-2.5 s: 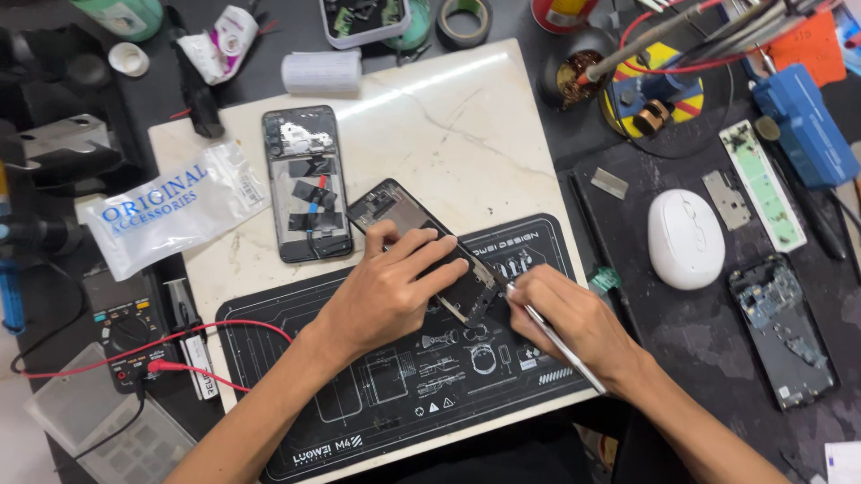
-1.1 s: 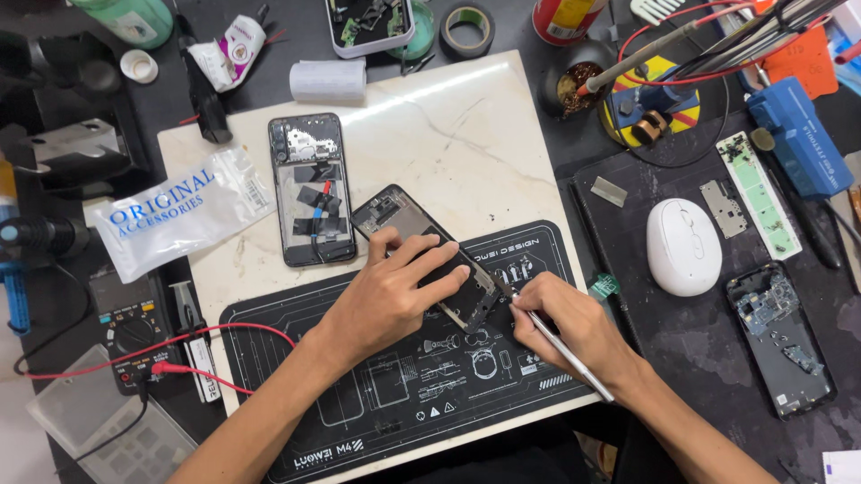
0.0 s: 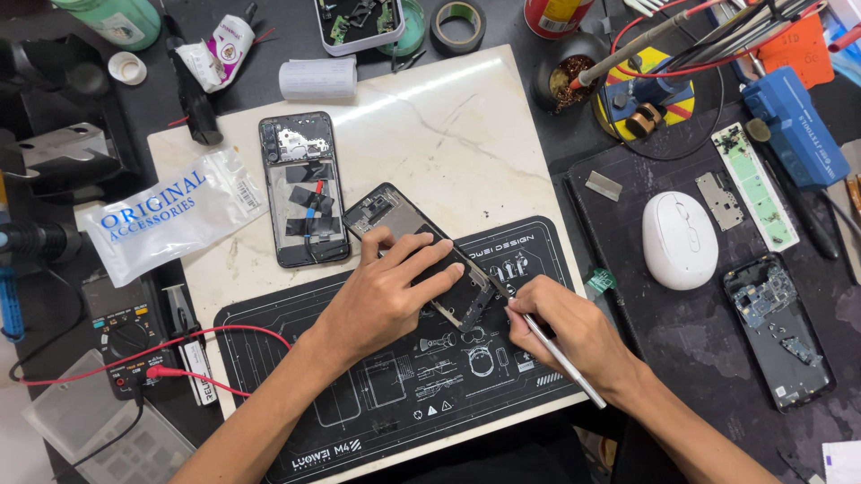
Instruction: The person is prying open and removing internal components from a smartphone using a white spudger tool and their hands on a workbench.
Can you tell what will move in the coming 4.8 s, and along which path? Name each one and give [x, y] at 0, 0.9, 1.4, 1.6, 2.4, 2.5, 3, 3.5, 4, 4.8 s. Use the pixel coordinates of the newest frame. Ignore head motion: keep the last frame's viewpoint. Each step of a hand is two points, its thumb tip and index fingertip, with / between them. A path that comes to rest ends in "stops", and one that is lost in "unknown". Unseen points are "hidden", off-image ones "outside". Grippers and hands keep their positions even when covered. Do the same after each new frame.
silver-white pen-shaped pry tool: [553, 350] [545, 341] [561, 347] [561, 338] [556, 353] [557, 352] [550, 346] [556, 345] [550, 339] [536, 330]
left hand: [419, 289]/[456, 273] [418, 290]/[457, 272] [422, 291]/[456, 273] [418, 292]/[455, 272] [422, 290]/[456, 274] [422, 289]/[456, 273] [419, 290]/[454, 271] [421, 288]/[457, 271] [418, 288]/[456, 271] [418, 279]/[431, 282]
right hand: [510, 321]/[519, 308] [510, 318]/[517, 303] [524, 316]/[506, 268] [531, 317]/[534, 300] [513, 323]/[523, 314] [513, 324]/[523, 315] [505, 320]/[512, 305] [507, 319]/[517, 308] [506, 313]/[514, 300] [494, 309]/[503, 295]

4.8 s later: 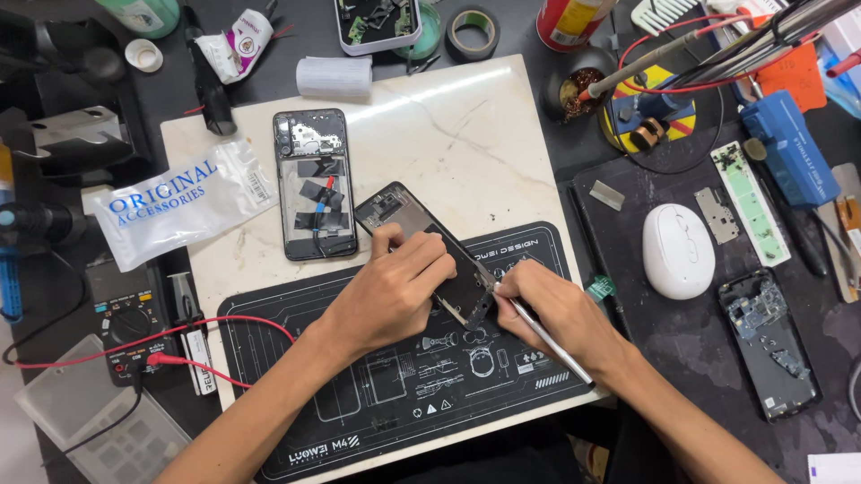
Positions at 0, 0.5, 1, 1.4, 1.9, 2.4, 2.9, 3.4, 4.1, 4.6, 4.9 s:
silver-white pen-shaped pry tool: [542, 332] [546, 334] [545, 331] [551, 333] [552, 335] [548, 332] [537, 327] [533, 312] [537, 320] [564, 332] [567, 338]
right hand: [501, 310]/[511, 296] [500, 310]/[510, 296] [497, 306]/[510, 293] [503, 310]/[511, 298] [505, 308]/[516, 295] [498, 310]/[510, 296] [492, 300]/[506, 291] [488, 290]/[500, 279] [488, 295]/[500, 282] [517, 303]/[525, 288] [515, 308]/[527, 297]

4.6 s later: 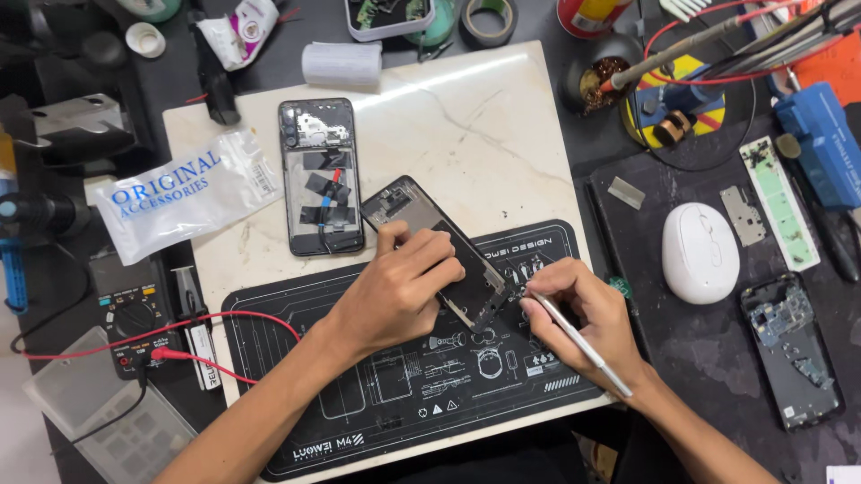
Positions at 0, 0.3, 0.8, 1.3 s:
silver-white pen-shaped pry tool: [576, 337] [579, 343] [583, 356] [577, 353]
right hand: [527, 306]/[536, 290] [525, 310]/[537, 299] [528, 318]/[540, 311] [525, 316]/[537, 310]

